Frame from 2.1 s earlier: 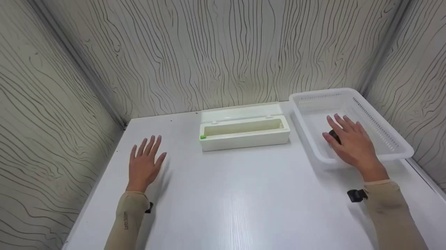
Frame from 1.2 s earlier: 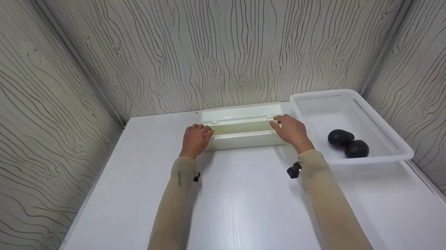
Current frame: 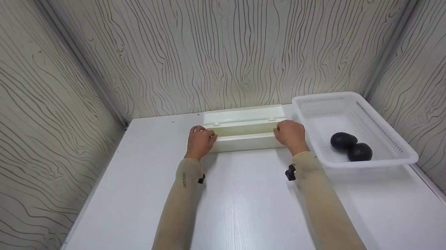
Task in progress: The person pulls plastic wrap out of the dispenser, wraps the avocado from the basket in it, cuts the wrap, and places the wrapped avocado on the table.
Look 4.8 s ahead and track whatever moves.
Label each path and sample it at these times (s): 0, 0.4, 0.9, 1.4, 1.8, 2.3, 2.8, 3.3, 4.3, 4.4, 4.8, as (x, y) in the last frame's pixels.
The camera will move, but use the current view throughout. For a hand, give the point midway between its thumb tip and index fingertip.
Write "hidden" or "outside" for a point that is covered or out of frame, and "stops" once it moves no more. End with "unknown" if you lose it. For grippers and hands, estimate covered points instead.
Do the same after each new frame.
clear plastic wrap: hidden hidden (245, 132) (247, 131) (247, 130) (246, 129) (247, 129) (244, 129) (232, 130) (234, 130) (238, 130)
right hand: (282, 138) (281, 137) (280, 135) (283, 131) (282, 130) (279, 132) (282, 132) (264, 134) (244, 139) (246, 139) (254, 136)

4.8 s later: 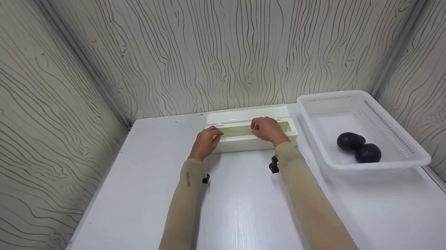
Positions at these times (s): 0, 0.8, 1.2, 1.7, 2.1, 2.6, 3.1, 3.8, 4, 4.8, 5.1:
clear plastic wrap: (241, 131) (232, 132) (227, 132) (236, 131) (240, 131) (242, 131) (243, 131) (234, 132) (231, 131) (240, 131) (238, 132)
right hand: (257, 137) (242, 137) (237, 141) (250, 139) (259, 139) (261, 136) (262, 136) (245, 137) (244, 138) (259, 138) (256, 141)

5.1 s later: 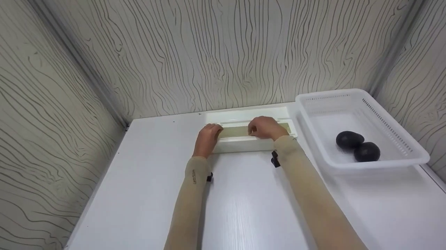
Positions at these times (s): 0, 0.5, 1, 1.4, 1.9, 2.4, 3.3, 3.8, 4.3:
clear plastic wrap: (237, 131) (238, 132) (245, 130) (248, 130) (248, 129) (248, 129) (248, 124) (248, 123) (248, 120)
left hand: (227, 136) (227, 136) (226, 136) (226, 136) (226, 133) (225, 131) (223, 123) (223, 120) (221, 117)
right hand: (255, 141) (258, 140) (279, 135) (284, 133) (284, 131) (284, 129) (285, 122) (286, 120) (286, 114)

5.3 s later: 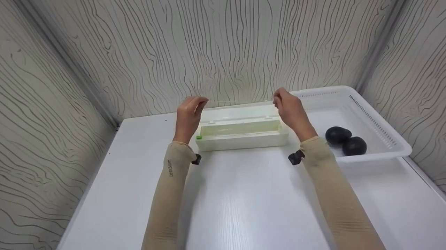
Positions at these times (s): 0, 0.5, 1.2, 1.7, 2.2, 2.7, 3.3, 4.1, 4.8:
clear plastic wrap: (240, 116) (241, 117) (243, 130) (244, 146) (245, 153) stops
left hand: (212, 108) (211, 110) (212, 141) (216, 172) (219, 183) (218, 186) (218, 188) (216, 185) (212, 150)
right hand: (280, 103) (281, 106) (284, 133) (286, 157) (287, 170) (287, 172) (285, 173) (285, 161) (284, 141)

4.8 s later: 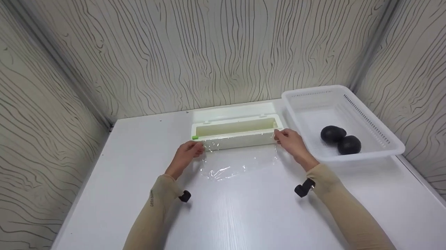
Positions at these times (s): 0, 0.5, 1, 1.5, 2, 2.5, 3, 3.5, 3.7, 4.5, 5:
clear plastic wrap: (240, 154) (239, 153) (240, 151) (237, 146) (238, 139) (237, 137) (236, 133) (236, 130) (236, 131) (243, 166) (243, 174)
left hand: (208, 150) (207, 151) (211, 150) (208, 145) (208, 140) (206, 135) (204, 132) (203, 127) (202, 129) (208, 169) (208, 187)
right hand: (280, 140) (277, 141) (275, 140) (275, 136) (275, 132) (275, 128) (275, 124) (278, 119) (279, 119) (284, 152) (284, 169)

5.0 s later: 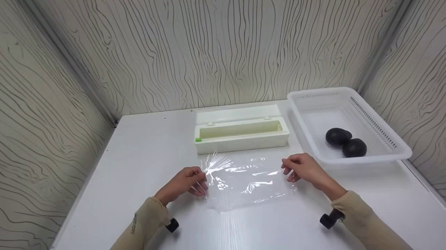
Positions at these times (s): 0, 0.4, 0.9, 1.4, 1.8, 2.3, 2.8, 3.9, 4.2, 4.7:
clear plastic wrap: (246, 174) (245, 174) (245, 171) (245, 168) (246, 165) (244, 163) (243, 163) (243, 155) (243, 154) (247, 172)
left hand: (211, 185) (212, 189) (210, 161) (216, 155) (215, 153) (213, 149) (214, 146) (212, 148) (215, 158) (217, 179)
right hand: (288, 171) (288, 177) (285, 151) (279, 145) (279, 142) (278, 139) (279, 138) (283, 134) (284, 140) (282, 159)

